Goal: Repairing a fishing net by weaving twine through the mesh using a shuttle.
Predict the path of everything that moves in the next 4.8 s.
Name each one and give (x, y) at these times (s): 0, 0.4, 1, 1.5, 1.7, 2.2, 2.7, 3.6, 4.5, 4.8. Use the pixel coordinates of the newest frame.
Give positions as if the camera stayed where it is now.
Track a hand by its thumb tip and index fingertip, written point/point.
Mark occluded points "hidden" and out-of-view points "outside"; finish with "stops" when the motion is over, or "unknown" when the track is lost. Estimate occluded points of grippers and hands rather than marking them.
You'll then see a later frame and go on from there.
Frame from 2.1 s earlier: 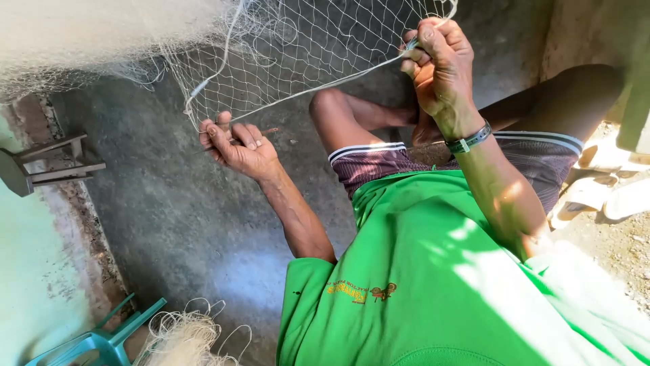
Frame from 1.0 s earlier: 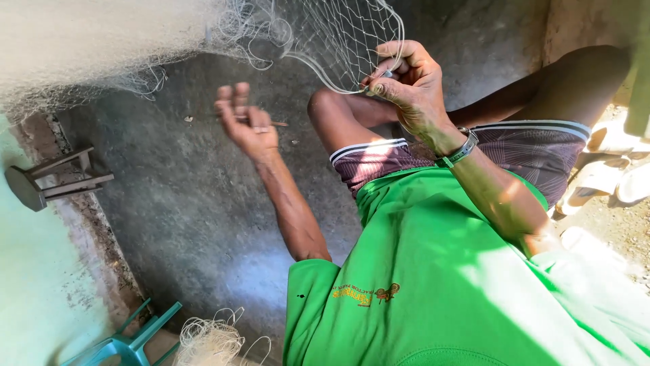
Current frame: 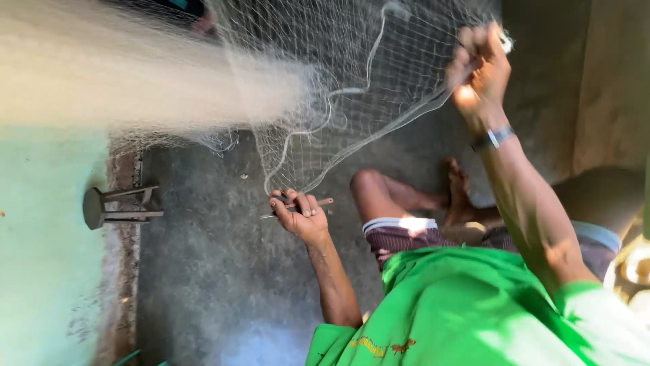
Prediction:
white mesh fishing net: (355, 86) (379, 74) (315, 71) (363, 126) (371, 121) (379, 117) (379, 122) (457, 112) (440, 130) (438, 131)
small blade with orange handle: (298, 207) (294, 202) (245, 219) (264, 195) (267, 188) (270, 180) (271, 184) (410, 156) (406, 186) (407, 188)
left hand: (271, 201)/(277, 193) (269, 194)/(274, 188) (221, 218)/(227, 212) (246, 184)/(250, 178) (248, 177)/(254, 169) (251, 169)/(255, 160) (256, 174)/(260, 163) (411, 136)/(421, 135) (403, 167)/(410, 166) (404, 170)/(410, 170)
right hand: (491, 24)/(477, 37) (516, 94)/(499, 100) (417, 124)/(411, 121) (469, 118)/(464, 118) (472, 124)/(471, 116) (486, 122)/(480, 121) (507, 113)/(500, 113) (491, 142)/(490, 138) (495, 132)/(494, 134) (496, 132)/(498, 135)

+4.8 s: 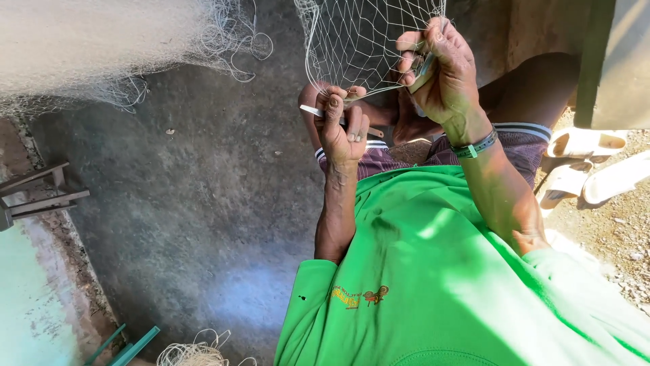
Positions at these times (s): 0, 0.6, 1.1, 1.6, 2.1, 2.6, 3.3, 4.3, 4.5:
white mesh fishing net: (366, 43) (364, 49) (361, 45) (390, 24) (393, 22) (455, 7) outside outside outside
small blade with orange handle: (341, 120) (341, 127) (338, 128) (348, 115) (350, 103) (380, 89) (459, 51) stops
left hand: (335, 99)/(342, 98) (338, 109)/(347, 107) (338, 114)/(346, 111) (350, 98)/(353, 97) (354, 88)/(364, 90) (356, 69)/(374, 59) (465, 45)/(462, 43) (476, 41)/(473, 50) (472, 41)/(469, 52)
right hand: (429, 35)/(432, 38) (417, 34)/(417, 35) (415, 68)/(419, 64) (452, 48)/(445, 52) (457, 48)/(452, 55) (489, 39)/(493, 31) (513, 35)/(524, 37) (495, 46)/(504, 45) (491, 47)/(504, 43)

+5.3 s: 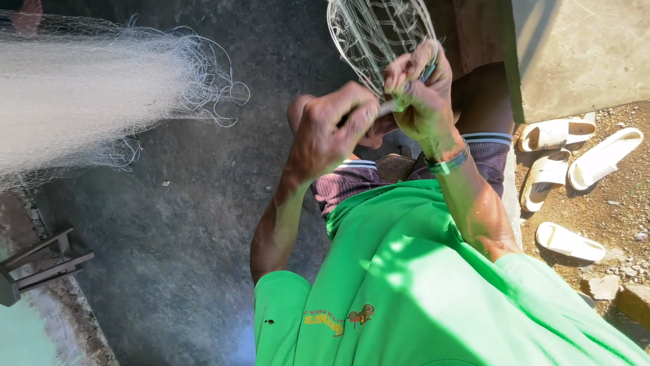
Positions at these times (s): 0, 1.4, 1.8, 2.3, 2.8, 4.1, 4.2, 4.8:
white mesh fishing net: (378, 36) (393, 19) (381, 24) (379, 8) (325, 40) (296, 54) (297, 57) (306, 54)
small blade with orange handle: (366, 114) (385, 78) (376, 88) (357, 84) (291, 134) (277, 143) stops
left hand: (377, 104)/(375, 113) (395, 71)/(387, 80) (391, 77)/(376, 98) (338, 57)/(384, 46) (272, 116)/(277, 110) (263, 125)/(271, 124) (263, 126)/(272, 125) (267, 124)/(274, 120)
right hand: (399, 81)/(414, 74) (405, 83)/(422, 66) (399, 81)/(416, 68) (421, 60)/(424, 51) (394, 59)/(397, 58) (343, 59)/(366, 48) (342, 64)/(368, 53) (355, 66)/(378, 54)

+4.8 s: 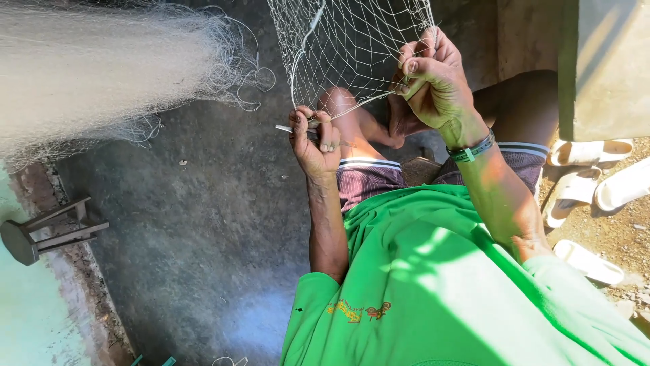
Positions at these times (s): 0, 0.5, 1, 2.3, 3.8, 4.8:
white mesh fishing net: (350, 49) (356, 42) (358, 45) (441, 30) (413, 16) (346, 46)
small blade with orange handle: (313, 135) (317, 134) (318, 133) (391, 84) (362, 79) (313, 117)
left hand: (301, 116)/(308, 114) (303, 114)/(311, 113) (306, 114)/(313, 113) (429, 99)/(390, 89) (349, 58)/(368, 37) (300, 94)/(310, 91)
right hand: (402, 66)/(427, 55) (418, 64)/(436, 54) (428, 62)/(439, 55) (425, 79)/(459, 64) (447, 64)/(447, 63) (395, 67)/(421, 58)

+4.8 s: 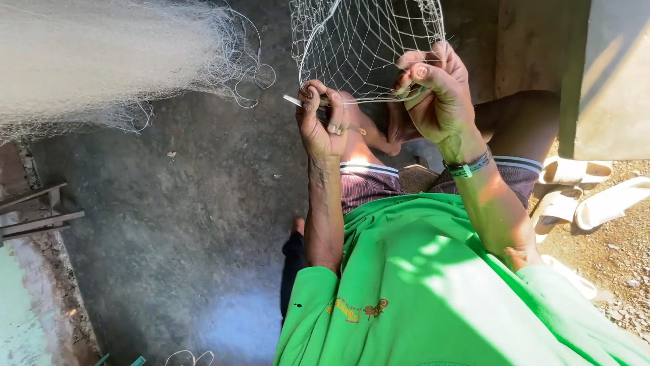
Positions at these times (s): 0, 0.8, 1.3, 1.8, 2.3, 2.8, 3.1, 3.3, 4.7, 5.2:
white mesh fishing net: (364, 46) (453, 28) (437, 25) (437, 25) (445, 24) (448, 24) (444, 26) (443, 27) (367, 51) (363, 51)
small blade with orange handle: (323, 115) (407, 85) (418, 81) (419, 80) (388, 99) (415, 75) (421, 79) (420, 79) (327, 131) (333, 134)
left hand: (312, 90)/(322, 88) (409, 79)/(407, 81) (429, 71)/(427, 77) (431, 69)/(426, 80) (398, 91)/(400, 93) (423, 76)/(425, 71) (447, 81)/(425, 80) (433, 72)/(419, 83) (311, 110)/(326, 98) (321, 115)/(336, 111)
right hand: (413, 71)/(438, 65) (449, 81)/(478, 65) (449, 85)/(477, 76) (448, 87)/(475, 74) (452, 79)/(482, 66) (468, 77)/(485, 71) (457, 83)/(477, 78) (449, 83)/(470, 80) (433, 63)/(435, 58) (434, 51)/(435, 50)

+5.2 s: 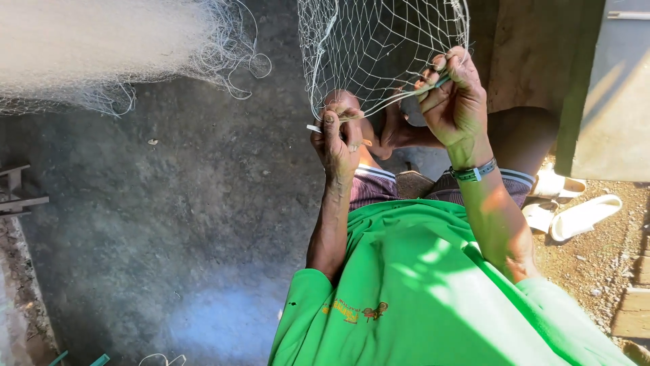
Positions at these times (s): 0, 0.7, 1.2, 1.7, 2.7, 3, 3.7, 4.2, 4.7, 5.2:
white mesh fishing net: (378, 53) (383, 61) (393, 53) (394, 56) (387, 70) (372, 74) (375, 54) (388, 50) (390, 58) (409, 51)
small blade with orange handle: (339, 135) (351, 139) (355, 140) (357, 141) (342, 142) (329, 143) (332, 133) (342, 132) (347, 133) (357, 126)
left hand: (329, 115)/(344, 111) (340, 120)/(351, 115) (351, 122)/(358, 113) (360, 125)/(364, 113) (343, 128)/(348, 118) (327, 128)/(332, 119) (333, 117)/(338, 109) (343, 116)/(348, 107) (350, 116)/(356, 110) (362, 109)/(369, 103)
right hand: (450, 60)/(451, 59) (442, 71)/(445, 70) (456, 76)/(456, 76) (462, 76)/(463, 77) (457, 94)/(464, 91) (444, 101)/(444, 104) (450, 73)/(450, 73) (467, 63)/(460, 66) (471, 59)/(464, 60) (489, 60)/(482, 64)

